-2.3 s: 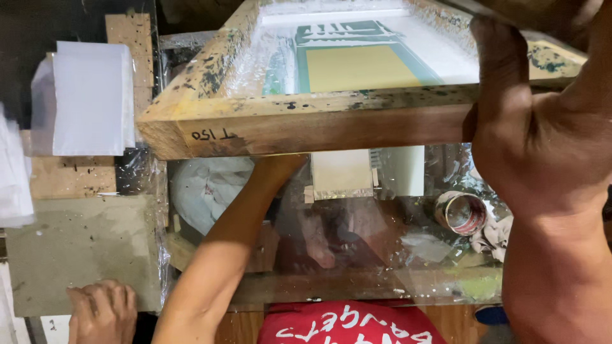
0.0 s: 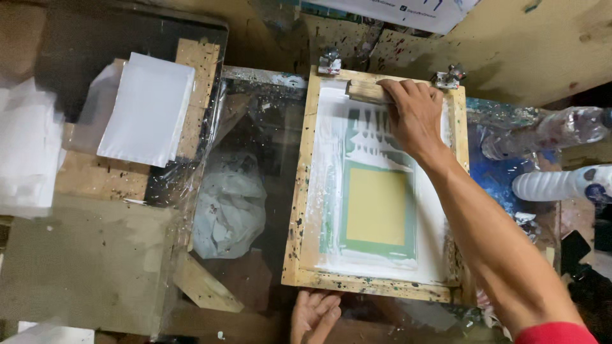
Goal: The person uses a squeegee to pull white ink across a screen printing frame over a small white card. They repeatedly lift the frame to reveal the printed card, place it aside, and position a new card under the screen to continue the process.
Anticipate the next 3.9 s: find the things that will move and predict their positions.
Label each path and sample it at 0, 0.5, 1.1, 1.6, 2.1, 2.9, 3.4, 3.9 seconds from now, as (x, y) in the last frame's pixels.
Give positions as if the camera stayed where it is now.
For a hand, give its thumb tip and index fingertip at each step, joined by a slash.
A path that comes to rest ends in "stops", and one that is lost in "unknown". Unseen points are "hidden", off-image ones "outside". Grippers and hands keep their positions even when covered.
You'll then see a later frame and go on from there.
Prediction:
wooden screen printing frame: (381, 186) (380, 177) (379, 176) (378, 176) (379, 174) (376, 174) (377, 177) (379, 178)
wooden squeegee: (382, 93) (378, 217) (377, 207) (373, 231) (370, 208) (368, 221) (368, 242) (371, 154)
left hand: (337, 312)/(325, 284) (338, 313)/(330, 293) (341, 313)/(327, 298) (332, 294)/(327, 288) (333, 290)/(328, 289) (333, 289)/(327, 287) (334, 289)/(329, 288) (338, 296)/(332, 294)
right hand: (393, 110)/(383, 92) (388, 226)/(379, 207) (391, 215)/(379, 197) (388, 243)/(375, 216) (382, 219)/(370, 196) (377, 232)/(370, 212) (383, 256)/(368, 233) (379, 170)/(370, 144)

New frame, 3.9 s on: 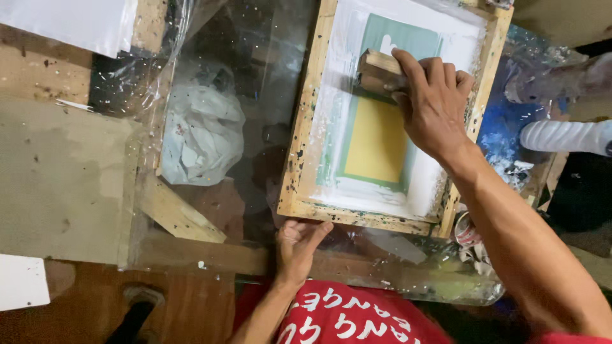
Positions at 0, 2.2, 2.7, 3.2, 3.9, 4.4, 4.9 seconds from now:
wooden screen printing frame: (394, 107) (486, 47) (471, 74) (457, 100) (397, 110) (400, 104) (403, 104)
wooden squeegee: (397, 73) hidden hidden (508, 178) (414, 45) (393, 195) (408, 99)
small white card: hidden (376, 157) (83, 166) (69, 189) stops
left hand: (330, 231)/(323, 229) (310, 119)/(348, 101) outside (360, 267)/(338, 226) (339, 250)/(318, 238) (343, 250)/(329, 224) (346, 250)/(331, 225)
right hand: (401, 96)/(400, 58) (608, 125)/outside unknown

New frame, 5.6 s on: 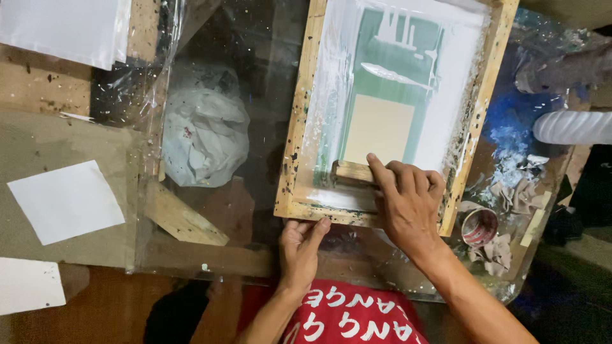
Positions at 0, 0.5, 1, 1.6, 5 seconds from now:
wooden squeegee: (370, 176) (391, 73) (377, 157) (374, 166) hidden
left hand: (326, 227)/(321, 224) (326, 228)/(322, 226) (330, 225)/(322, 222) (334, 225)/(328, 229) (270, 243)/(238, 216)
right hand: (384, 189)/(374, 162) (394, 97)/(397, 56) (386, 179)/(382, 146) (384, 193)/(377, 159) unknown

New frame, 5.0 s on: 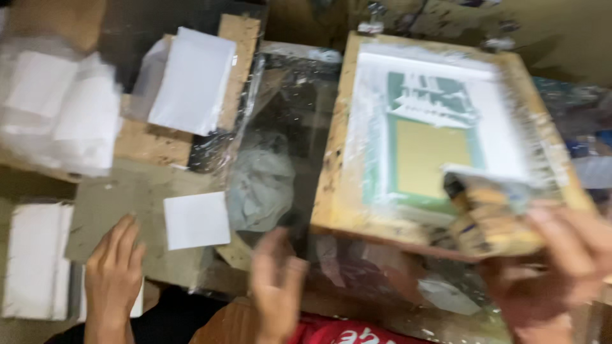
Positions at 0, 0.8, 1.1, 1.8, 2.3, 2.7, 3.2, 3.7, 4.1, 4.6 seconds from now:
wooden screen printing frame: hidden (405, 171) (404, 162) (403, 158) (403, 157) (401, 156) (401, 159) stops
wooden squeegee: hidden (404, 72) (400, 138) (392, 219) (402, 160) (385, 215) (397, 127) (387, 203) (390, 222) (398, 213)
left hand: (295, 270)/(271, 248) (354, 286)/(340, 261) (353, 283)/(343, 266) (355, 282)/(344, 265) (355, 270)/(340, 267) (354, 265)/(345, 261) (354, 265)/(346, 261) (354, 265)/(344, 265) (361, 264)/(349, 269) (361, 262)/(350, 266)

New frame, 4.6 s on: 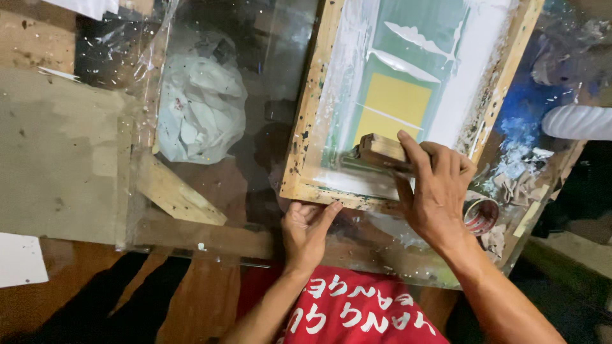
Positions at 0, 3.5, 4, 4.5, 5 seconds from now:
wooden screen printing frame: (406, 86) hidden (517, 77) (402, 95) (403, 97)
wooden squeegee: (396, 154) hidden (588, 179) (496, 5) outside
small white card: hidden (122, 143) (120, 162) hidden hidden
left hand: (345, 208)/(330, 210) outside (74, 214)/(69, 206) (339, 213)/(315, 192) (342, 213)/(318, 191)

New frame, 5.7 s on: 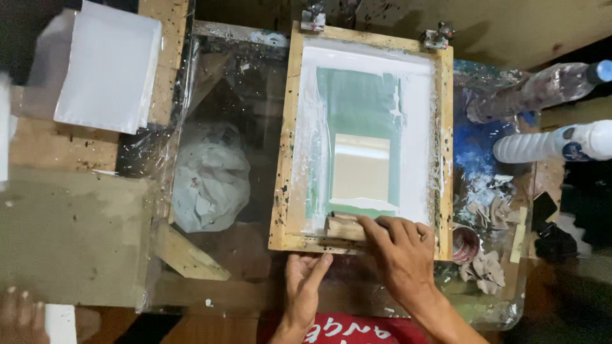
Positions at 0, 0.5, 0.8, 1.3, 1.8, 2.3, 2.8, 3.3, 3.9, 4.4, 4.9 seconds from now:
wooden squeegee: (361, 228) (362, 111) (357, 204) (357, 164) (358, 188) (356, 163) (358, 174) (366, 119) (355, 208) (362, 134) (397, 180)
left hand: (328, 261)/(316, 267) (326, 257)/(318, 250) (325, 252)/(316, 252) (327, 251)/(319, 258) (326, 250)/(312, 260) (332, 250)/(319, 259) (333, 251)/(321, 259) (333, 251)/(318, 256) (325, 252)/(312, 259) (334, 259)/(326, 260) (335, 280)/(324, 265)
right hand: (357, 250)/(364, 218) (378, 131)/(365, 104) (372, 221)/(357, 191) (368, 181)/(358, 153) (366, 203)/(355, 174) (364, 189)/(355, 156) (369, 199)/(356, 166) (373, 143)/(369, 108) (374, 224)/(357, 197) (371, 156)/(360, 125) (411, 194)/(416, 166)

